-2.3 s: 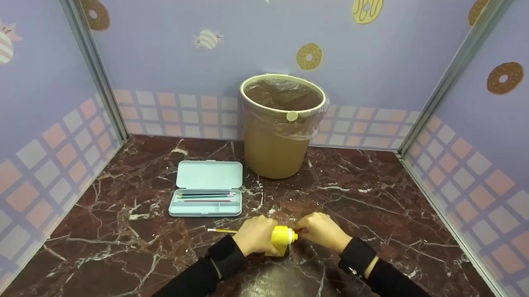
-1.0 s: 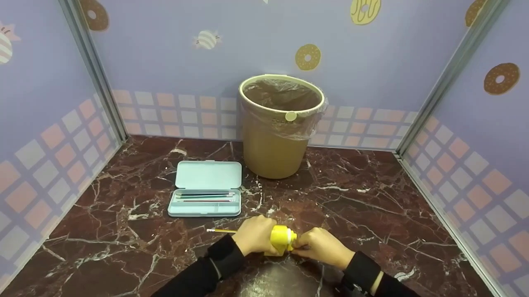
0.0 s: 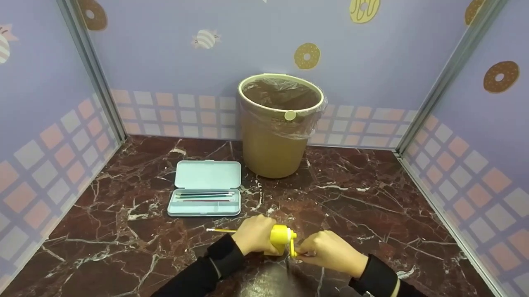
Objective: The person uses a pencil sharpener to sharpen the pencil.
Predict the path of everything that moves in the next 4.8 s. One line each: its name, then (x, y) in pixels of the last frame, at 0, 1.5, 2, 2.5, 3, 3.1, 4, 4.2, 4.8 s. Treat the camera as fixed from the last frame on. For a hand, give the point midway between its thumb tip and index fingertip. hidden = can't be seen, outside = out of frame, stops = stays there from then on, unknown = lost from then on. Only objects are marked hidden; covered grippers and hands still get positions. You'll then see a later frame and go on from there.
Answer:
right hand: (294, 255) (294, 218) (291, 221) (292, 232) (293, 242) (292, 243) (290, 250) (291, 253) (296, 248)

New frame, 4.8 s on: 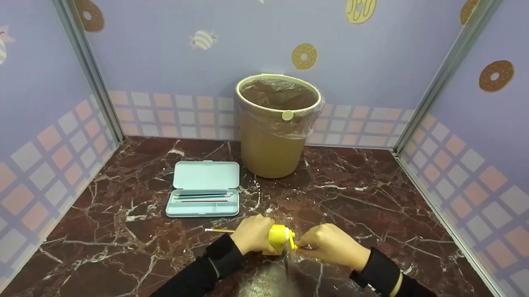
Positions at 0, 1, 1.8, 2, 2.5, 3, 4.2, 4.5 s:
right hand: (294, 248) (292, 218) (288, 226) (291, 231) (294, 239) (288, 245) (294, 233) (293, 219)

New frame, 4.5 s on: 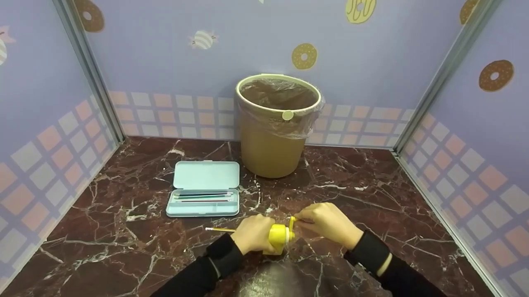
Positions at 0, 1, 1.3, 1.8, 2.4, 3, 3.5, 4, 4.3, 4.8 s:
left hand: (269, 239) (269, 239) (269, 240) (270, 240) (269, 239) (270, 240) (273, 240) (264, 231) (240, 231) (220, 230)
right hand: (293, 219) (291, 232) (291, 241) (288, 246) (283, 234) (273, 233) stops

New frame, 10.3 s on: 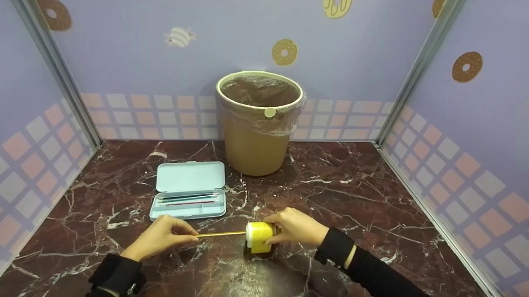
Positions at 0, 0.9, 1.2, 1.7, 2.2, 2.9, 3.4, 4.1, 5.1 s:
yellow pencil: (218, 234) (209, 231) (216, 223) (243, 199) (270, 181) (283, 182) (286, 187) (288, 190) (273, 204)
left hand: (195, 235) (181, 234) (188, 228) (215, 212) (247, 201) (260, 201) (262, 206) (264, 210) (256, 203)
right hand: (261, 232) (262, 232) (261, 232) (260, 231) (261, 230) (262, 224) (274, 197) (274, 194) (275, 200)

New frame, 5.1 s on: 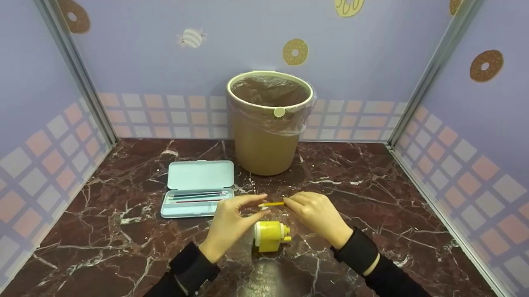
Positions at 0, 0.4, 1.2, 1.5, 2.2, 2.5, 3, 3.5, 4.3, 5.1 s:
yellow pencil: (281, 204) (278, 208) (281, 203) (279, 206) (272, 205) (274, 205) (274, 205) (267, 200) (219, 185) (197, 195)
left hand: (264, 202) (265, 208) (255, 207) (252, 208) (223, 202) (186, 196) (172, 200) stops
right hand: (283, 200) (284, 202) (289, 200) (290, 203) (292, 205) (294, 205) (294, 204) (286, 198) (243, 179) (218, 185)

